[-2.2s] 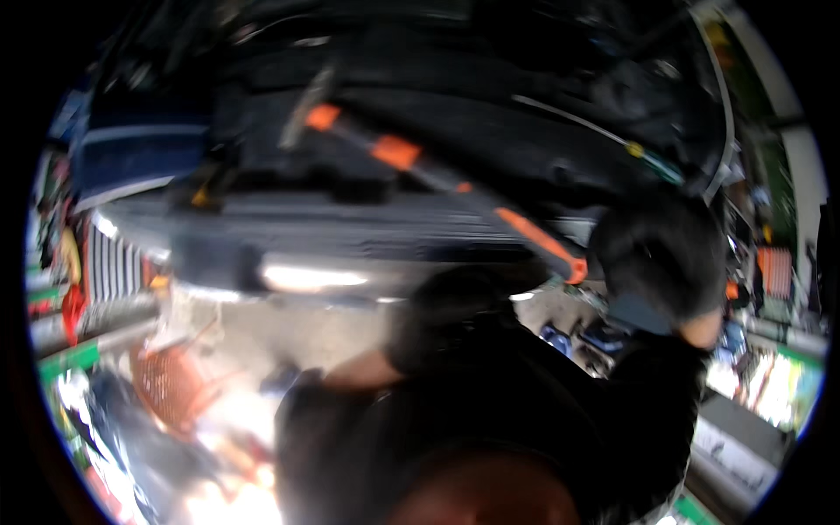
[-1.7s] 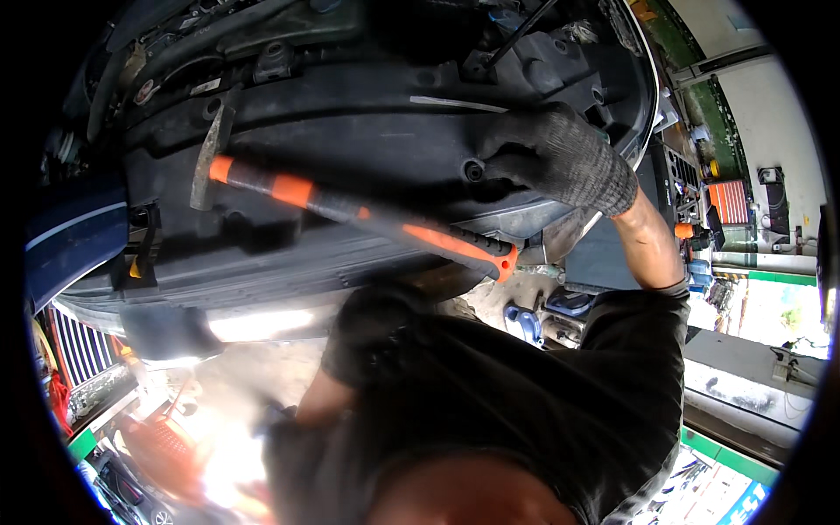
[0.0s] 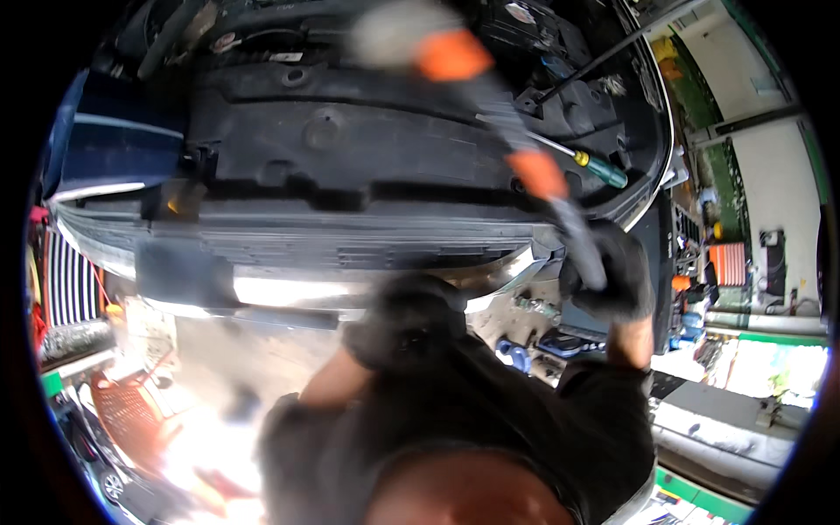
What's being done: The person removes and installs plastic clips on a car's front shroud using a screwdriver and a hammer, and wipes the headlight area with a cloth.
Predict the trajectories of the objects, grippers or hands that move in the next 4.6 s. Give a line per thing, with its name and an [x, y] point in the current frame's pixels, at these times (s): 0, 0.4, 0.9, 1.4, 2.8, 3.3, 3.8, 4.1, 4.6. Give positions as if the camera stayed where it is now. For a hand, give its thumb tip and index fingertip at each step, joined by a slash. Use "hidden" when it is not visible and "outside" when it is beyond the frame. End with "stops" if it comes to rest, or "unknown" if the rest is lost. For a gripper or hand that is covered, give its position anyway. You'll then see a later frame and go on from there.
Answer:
hammer with orange and black handle: [518, 144] [600, 233] [584, 243] [583, 213] [451, 158] stops
handful of black plastic clips: [412, 341] hidden hidden hidden [319, 310] [337, 311] [346, 310] [351, 305] [330, 297]
black plastic push clip: hidden hidden hidden hidden hidden hidden hidden [313, 205] [300, 179]
left hand: [440, 313]/[453, 302] [441, 315]/[448, 303] [438, 301]/[455, 295] [432, 282]/[451, 266] [307, 270]/[358, 279] [294, 247]/[374, 286] [339, 274]/[376, 282] [343, 282]/[382, 286] [316, 281]/[348, 282]
right hand: [560, 288]/[545, 209] [602, 281]/[613, 229] [605, 284]/[607, 236] [583, 254]/[591, 203] [338, 274]/[324, 252] [357, 271]/[336, 265] [372, 271]/[358, 254] [349, 221]/[336, 204] [317, 178]/[328, 169]

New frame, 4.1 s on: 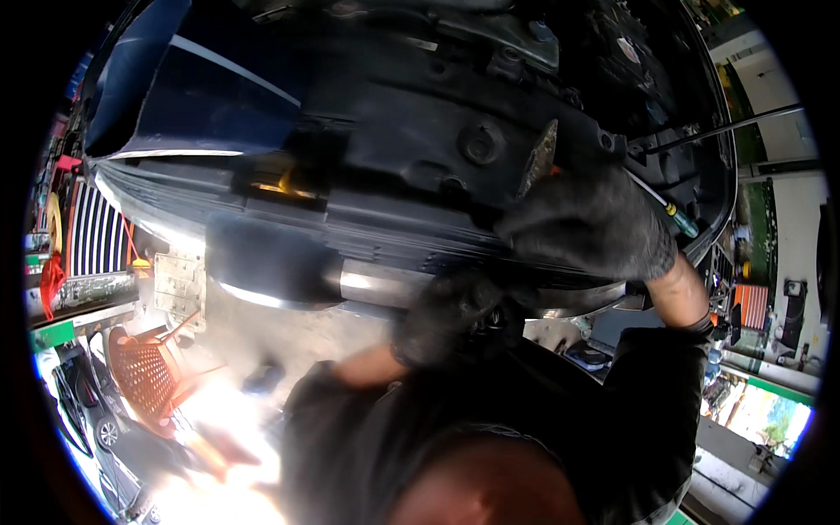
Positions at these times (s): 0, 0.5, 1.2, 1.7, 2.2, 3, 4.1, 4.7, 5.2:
hammer with orange and black handle: [545, 160] [545, 160] [582, 188] [595, 236] [532, 212] [506, 228] [493, 412] [277, 430] [151, 384]
handful of black plastic clips: [488, 322] [459, 308] [440, 312] [438, 316] [439, 313] [445, 310] hidden hidden hidden
black plastic push clip: [501, 231] [451, 187] [450, 186] [450, 186] [450, 186] hidden hidden hidden hidden
left hand: [495, 302]/[512, 304] [454, 294]/[473, 294] [455, 288]/[471, 276] [444, 284]/[470, 276] [446, 284]/[468, 282] [444, 275]/[469, 274] [401, 371]/[415, 369] [277, 408]/[280, 376] [178, 369]/[171, 348]
right hand: [519, 249]/[509, 229] [463, 188]/[471, 179] [581, 202]/[576, 153] [601, 208]/[563, 139] [551, 209]/[525, 156] [531, 225]/[511, 171] [474, 399]/[478, 377] [287, 425]/[279, 406] [171, 382]/[163, 375]

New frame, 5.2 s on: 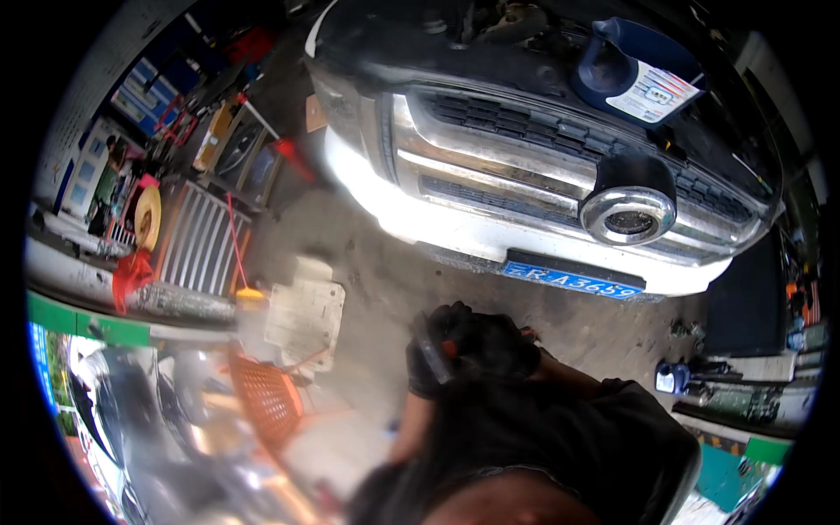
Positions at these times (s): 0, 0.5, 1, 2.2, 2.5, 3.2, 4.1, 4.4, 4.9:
hammer with orange and black handle: [444, 349] [481, 289] [599, 261] [658, 257] [666, 260] [696, 102] [560, 69] [563, 69] [620, 88]
cut-open blue plastic jug: [637, 72] [637, 72] [637, 72] [756, 150] [757, 147] [748, 140] stops
left hand: [468, 338]/[458, 313] [468, 322]/[471, 316] [512, 147]/[511, 128] [743, 134]/[736, 131] [730, 130]/[733, 136] [450, 170]/[441, 187] [494, 206]/[493, 207] [511, 203]/[509, 201] [518, 183]/[518, 187]
right hand: [460, 353]/[453, 342] [462, 317]/[460, 293] [581, 279]/[579, 280] [657, 251]/[650, 238] [658, 270]/[655, 244] [672, 122]/[668, 107] [575, 77]/[572, 69] [575, 76]/[575, 64] [619, 93]/[613, 71]

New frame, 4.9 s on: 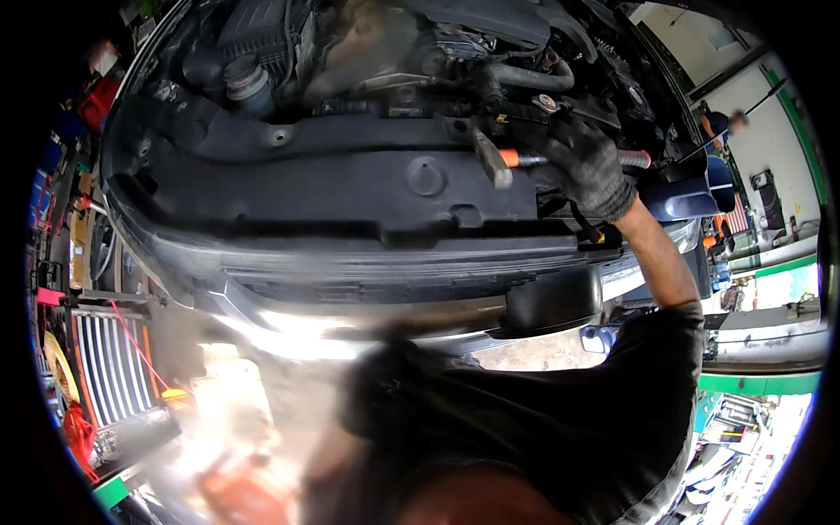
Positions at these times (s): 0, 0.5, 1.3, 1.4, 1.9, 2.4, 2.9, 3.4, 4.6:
hammer with orange and black handle: [541, 160] [551, 176] [551, 176] [551, 176] [551, 176] [551, 176] [551, 176] [556, 171] [514, 134]
handful of black plastic clips: [390, 388] [417, 336] [419, 353] hidden hidden hidden hidden hidden hidden
left hand: [412, 369]/[413, 372] [395, 303]/[441, 278] [446, 352]/[433, 304] [436, 336]/[447, 299] [437, 320]/[450, 344] [430, 341]/[440, 356] [441, 368]/[439, 359] [434, 333]/[446, 362] [430, 323]/[453, 349]
right hand: [537, 166]/[532, 133] [540, 243]/[531, 230] [443, 340]/[435, 319] [449, 339]/[443, 318] [487, 129]/[482, 113] [464, 120]/[458, 105] [507, 130]/[496, 114] [571, 192]/[567, 163] [540, 146]/[530, 109]

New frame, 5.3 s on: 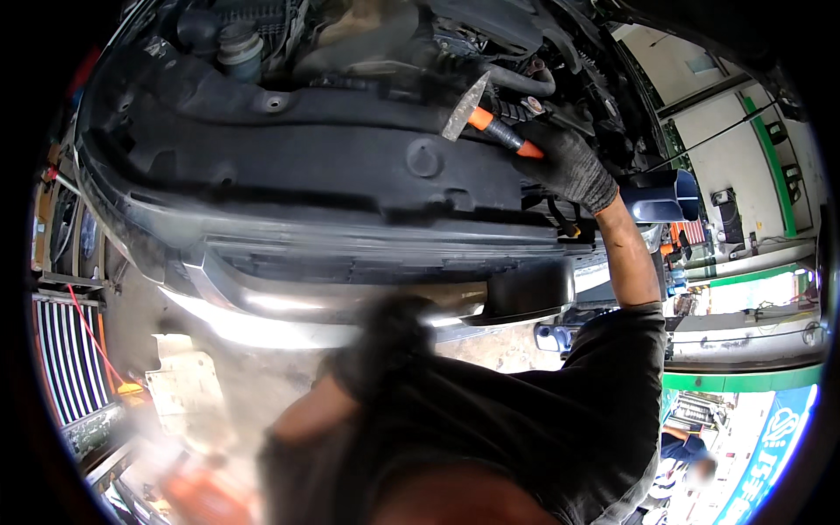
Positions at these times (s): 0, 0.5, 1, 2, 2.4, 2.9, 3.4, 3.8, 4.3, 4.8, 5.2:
black plastic push clip: hidden hidden hidden hidden hidden hidden hidden hidden [455, 294] [449, 192] [444, 192]
left hand: [404, 293]/[434, 309] [379, 264]/[446, 292] [408, 280]/[450, 292] [432, 309]/[445, 303] [443, 304]/[456, 304] [443, 322]/[456, 311] [393, 281]/[436, 262] [410, 298]/[413, 266] [442, 326]/[439, 297] [447, 328]/[453, 316] [451, 323]/[455, 315]
right hand: [520, 158]/[518, 132] [486, 246]/[479, 220] [447, 304]/[440, 297] [456, 196]/[445, 176] [453, 195]/[438, 177] [452, 185]/[432, 136] [485, 242]/[477, 227] [435, 335]/[422, 326] [470, 294]/[467, 281] [459, 190]/[454, 181] [454, 187]/[446, 170]

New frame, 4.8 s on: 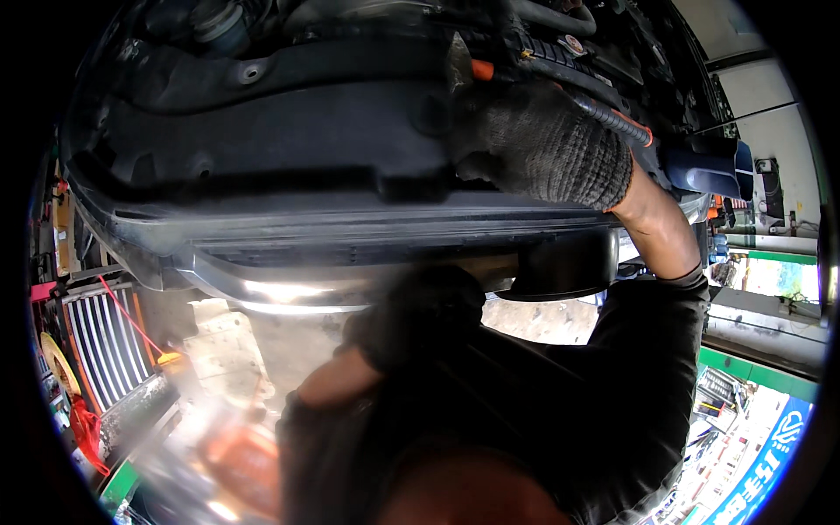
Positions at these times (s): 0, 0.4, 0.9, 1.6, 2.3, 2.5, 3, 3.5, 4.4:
hammer with orange and black handle: [564, 92] [564, 92] [549, 90] [603, 175] [568, 181] [595, 170] [522, 149] stops
left hand: [464, 318]/[470, 305] [467, 314]/[472, 305] [445, 291]/[458, 314] [461, 312]/[478, 304] [462, 312]/[466, 300] [459, 311]/[464, 301] [409, 267]/[438, 309] [347, 290]/[395, 258] [231, 356]/[237, 368]
right hand: [475, 159]/[469, 148] [470, 155]/[459, 134] [563, 113]/[554, 76] [602, 204]/[592, 165] [595, 201]/[583, 164] [596, 199]/[589, 159] [555, 166]/[542, 135] [404, 359]/[375, 345] [326, 342]/[318, 330]

